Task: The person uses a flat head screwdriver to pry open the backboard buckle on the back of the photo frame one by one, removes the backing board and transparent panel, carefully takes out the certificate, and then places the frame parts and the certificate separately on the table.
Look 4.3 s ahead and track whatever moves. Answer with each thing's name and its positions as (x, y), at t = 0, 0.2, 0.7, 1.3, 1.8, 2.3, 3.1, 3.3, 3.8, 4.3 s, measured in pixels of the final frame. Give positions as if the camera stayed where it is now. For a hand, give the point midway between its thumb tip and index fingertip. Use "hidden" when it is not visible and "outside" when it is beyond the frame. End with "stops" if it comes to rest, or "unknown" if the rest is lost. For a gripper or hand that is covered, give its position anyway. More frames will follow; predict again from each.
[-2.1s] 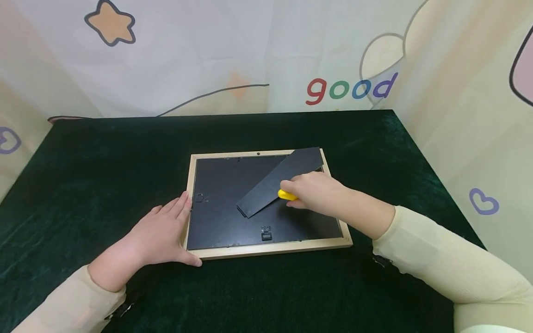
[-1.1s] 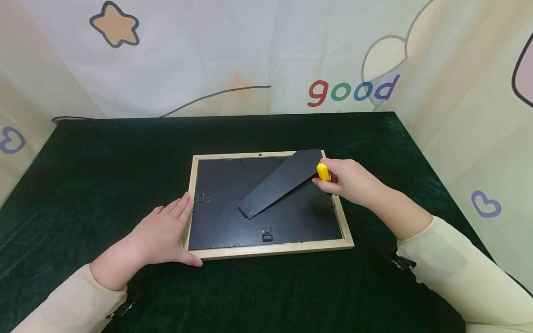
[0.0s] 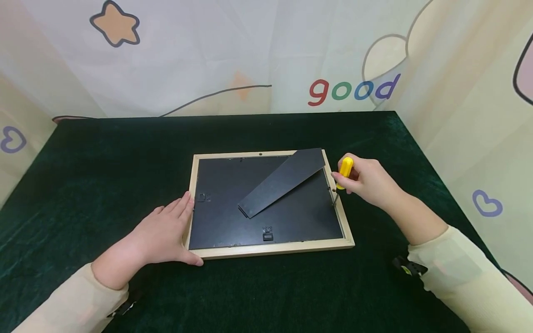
yellow-handled screwdriver: (342, 179) (337, 178) (312, 165) (303, 168) (301, 167) (302, 169) (314, 164) (322, 163) (336, 163) (337, 164)
right hand: (335, 175) (331, 174) (309, 169) (301, 173) (299, 173) (300, 173) (311, 169) (317, 167) (330, 161) (330, 163)

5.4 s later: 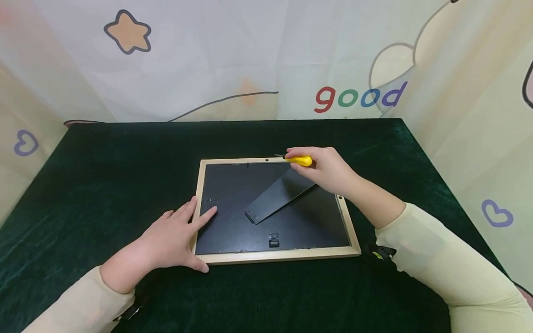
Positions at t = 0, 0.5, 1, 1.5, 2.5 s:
yellow-handled screwdriver: (296, 160) (268, 177) (263, 181) (261, 181) (265, 149)
right hand: (292, 165) (267, 182) (263, 185) (262, 182) (266, 153)

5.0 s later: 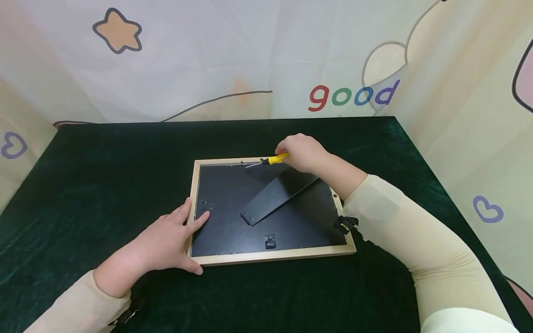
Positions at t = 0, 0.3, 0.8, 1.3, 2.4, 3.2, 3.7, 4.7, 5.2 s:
yellow-handled screwdriver: (272, 161) (294, 156) (319, 162) (333, 175) (368, 216) (373, 224) stops
right hand: (283, 160) (304, 159) (325, 168) (336, 181) (366, 213) (368, 221) (336, 167) (321, 159) (321, 159)

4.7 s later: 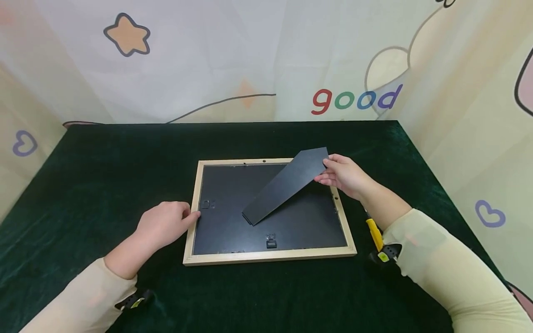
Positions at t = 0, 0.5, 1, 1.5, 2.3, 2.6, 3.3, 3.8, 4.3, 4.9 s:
black backing board with stand: (267, 206) (267, 205) (267, 205) (267, 203) (260, 205) (260, 204) (252, 208) (234, 200) (205, 186) (163, 174)
left hand: (203, 217) (203, 216) (208, 207) (208, 204) (205, 203) (207, 200) (195, 206) (178, 203) (150, 201) (122, 198)
right hand: (322, 161) (323, 161) (324, 160) (324, 159) (319, 162) (319, 162) (315, 164) (330, 178) (331, 186) (330, 189)

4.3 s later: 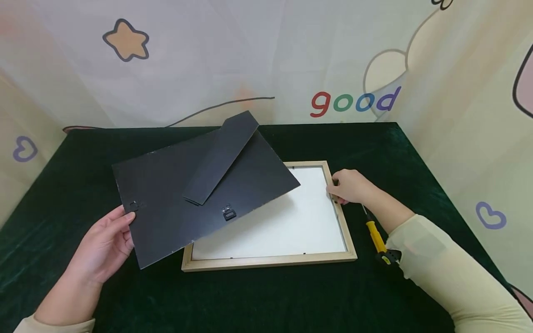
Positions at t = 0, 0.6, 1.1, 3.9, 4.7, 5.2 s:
black backing board with stand: (204, 189) (161, 177) (123, 171) (89, 173) stops
left hand: (149, 204) (120, 202) (93, 201) (65, 209) (51, 209) (56, 199)

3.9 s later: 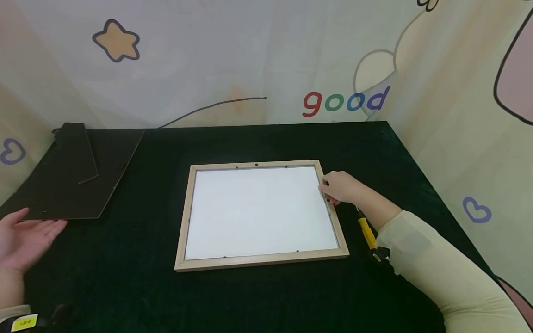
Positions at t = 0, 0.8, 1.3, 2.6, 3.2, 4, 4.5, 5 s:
left hand: (55, 211) (40, 211) (45, 201) (199, 239) (199, 239) unknown
right hand: (322, 189) (323, 189) (322, 183) (314, 199) (314, 204) (323, 191) (327, 189) unknown

